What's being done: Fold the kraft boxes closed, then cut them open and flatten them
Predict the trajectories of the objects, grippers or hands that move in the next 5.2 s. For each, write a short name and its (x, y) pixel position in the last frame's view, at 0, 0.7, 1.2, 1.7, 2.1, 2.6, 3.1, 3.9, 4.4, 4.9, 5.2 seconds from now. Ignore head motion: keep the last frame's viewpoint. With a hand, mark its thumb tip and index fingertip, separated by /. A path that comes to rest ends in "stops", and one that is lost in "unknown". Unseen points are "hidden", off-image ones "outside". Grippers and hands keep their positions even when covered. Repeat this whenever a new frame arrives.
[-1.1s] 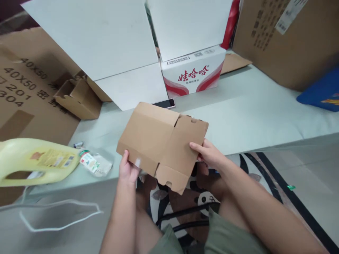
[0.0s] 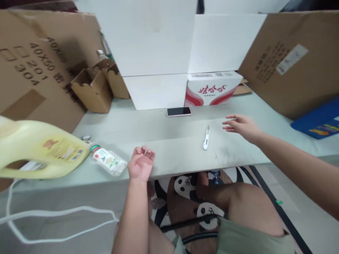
white utility knife: (206, 138) (206, 138) (206, 138) (206, 138) (206, 138) (206, 138) (206, 138) (206, 138) (208, 139) (239, 128) (241, 136)
small kraft box: (92, 90) (101, 97) (117, 113) (177, 145) (176, 151) (183, 149) (159, 145) (186, 147) (185, 146) (197, 146) (203, 145)
left hand: (143, 154)/(139, 153) (127, 164)/(127, 164) (125, 162)/(125, 161) (146, 155)/(138, 141) (156, 155)/(157, 153) (191, 157)/(185, 139) (161, 148)/(152, 145) (213, 151)/(207, 144) (205, 153)/(205, 146) (217, 154)/(219, 146) (234, 156)/(232, 145)
right hand: (226, 121)/(226, 119) (91, 103)/(91, 101) (118, 112)/(119, 117) (202, 148)/(197, 131) (211, 151)/(207, 138) (218, 150)/(214, 142) (209, 149)/(199, 148) (225, 143)/(216, 141) (214, 145)/(211, 138) (257, 129)/(253, 130) (256, 138)/(258, 141)

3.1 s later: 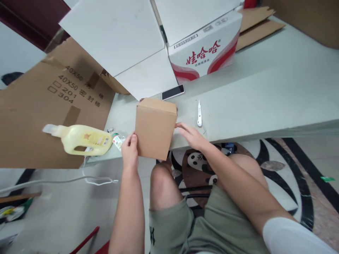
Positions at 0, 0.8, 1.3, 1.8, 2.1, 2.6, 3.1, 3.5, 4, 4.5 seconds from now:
white utility knife: (200, 114) (200, 114) (198, 116) (213, 100) (199, 111) (196, 114) (192, 116) (190, 117) (197, 117) (216, 109)
small kraft box: (155, 129) (175, 127) (176, 129) (182, 127) (186, 125) (186, 125) (186, 125) (186, 126) (187, 129) hidden
left hand: (135, 133)/(138, 132) (175, 130)/(179, 124) (174, 132)/(179, 125) (185, 132)/(190, 124) (201, 132)/(203, 120) (181, 131)/(182, 117) (181, 131)/(181, 118) (181, 130)/(181, 118) (177, 132)/(176, 121) unknown
right hand: (179, 129)/(174, 128) (194, 120)/(188, 119) (202, 122)/(201, 115) (226, 98)/(225, 100) (204, 112)/(207, 115) (200, 116)/(199, 118) (200, 124)/(199, 128) (198, 127)/(196, 131) (210, 128)/(208, 132) (204, 122)/(203, 121)

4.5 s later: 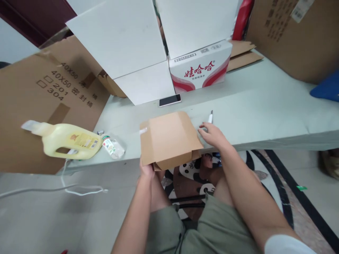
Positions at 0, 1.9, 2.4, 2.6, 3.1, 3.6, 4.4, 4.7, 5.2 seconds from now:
small kraft box: hidden (157, 145) (168, 130) (168, 126) (280, 60) (215, 54) stops
small kraft box: (114, 86) (114, 86) (114, 86) (114, 86) (114, 86) (114, 86) (114, 86) (113, 97) (129, 119)
right hand: (199, 129)/(199, 129) (197, 127)/(196, 128) (195, 119)/(194, 123) (190, 124)/(193, 130) (290, 89)/(288, 97) (195, 107)/(193, 106) (116, 107)/(114, 105) (105, 95)/(107, 96) (129, 111)/(124, 111)

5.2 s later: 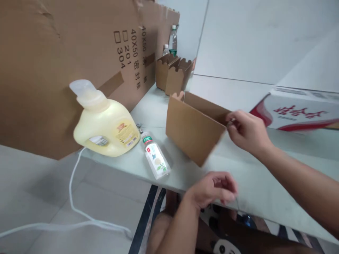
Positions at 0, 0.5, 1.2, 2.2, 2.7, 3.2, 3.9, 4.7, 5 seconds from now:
white utility knife: (303, 177) (303, 177) (303, 177) (303, 177) (303, 177) (303, 177) (294, 170) outside outside
small kraft box: (195, 127) (216, 141) (260, 170) (238, 163) (255, 152) (256, 162) (254, 164) (290, 184) (288, 184)
left hand: (237, 200)/(232, 193) (216, 160)/(215, 151) (259, 173)/(244, 168) (228, 157)/(223, 149) (247, 166)/(236, 181) (259, 177)/(249, 156) (264, 181)/(267, 166) outside/(323, 202) outside/(319, 204)

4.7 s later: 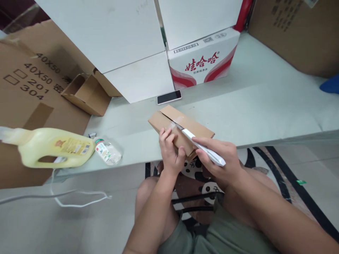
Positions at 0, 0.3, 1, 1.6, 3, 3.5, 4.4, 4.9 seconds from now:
white utility knife: (202, 147) (198, 142) (207, 161) (211, 122) hidden (197, 113) stops
small kraft box: (180, 131) (181, 131) (181, 133) (167, 127) (176, 133) (178, 145) (179, 127) (179, 131)
left hand: (182, 147)/(178, 135) (182, 147)/(178, 137) (182, 148)/(177, 138) (147, 142)/(150, 139) unknown
right hand: (196, 150)/(187, 143) (191, 148)/(186, 137) (199, 155)/(189, 147) (203, 139)/(203, 127) (217, 122)/(213, 123) (218, 124)/(213, 128) (205, 120)/(205, 120) (201, 126)/(200, 121)

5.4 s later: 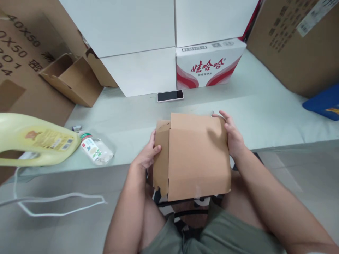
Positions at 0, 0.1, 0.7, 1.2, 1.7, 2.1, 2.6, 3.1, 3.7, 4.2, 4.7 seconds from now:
white utility knife: (215, 114) (215, 114) (215, 114) (215, 114) (215, 114) (215, 114) (187, 133) (66, 120) (46, 93) (62, 96) (49, 92)
small kraft box: (192, 156) (193, 157) (196, 167) (180, 140) (289, 102) (309, 44) (232, 67) hidden hidden hidden hidden
small kraft box: (72, 80) (72, 80) (72, 80) (72, 80) (72, 80) (72, 80) (72, 80) (72, 80) (66, 91) (48, 93) (54, 93)
left hand: (161, 146)/(158, 128) (163, 150)/(154, 126) (164, 153)/(161, 136) (155, 135)/(135, 125) (137, 132)/(137, 130) (137, 132)/(140, 132) (128, 141)/(125, 141) (109, 149)/(108, 150) (106, 147)/(106, 148) (114, 146)/(114, 147) (109, 144)/(108, 145)
right hand: (223, 123)/(219, 112) (224, 122)/(219, 113) (220, 127)/(214, 117) (207, 136)/(205, 134) (283, 145)/(286, 152) (273, 94)/(281, 94) (203, 131)/(205, 119) (126, 114)/(132, 113) (73, 95)/(75, 92) (91, 97)/(90, 94) (73, 96)/(67, 90)

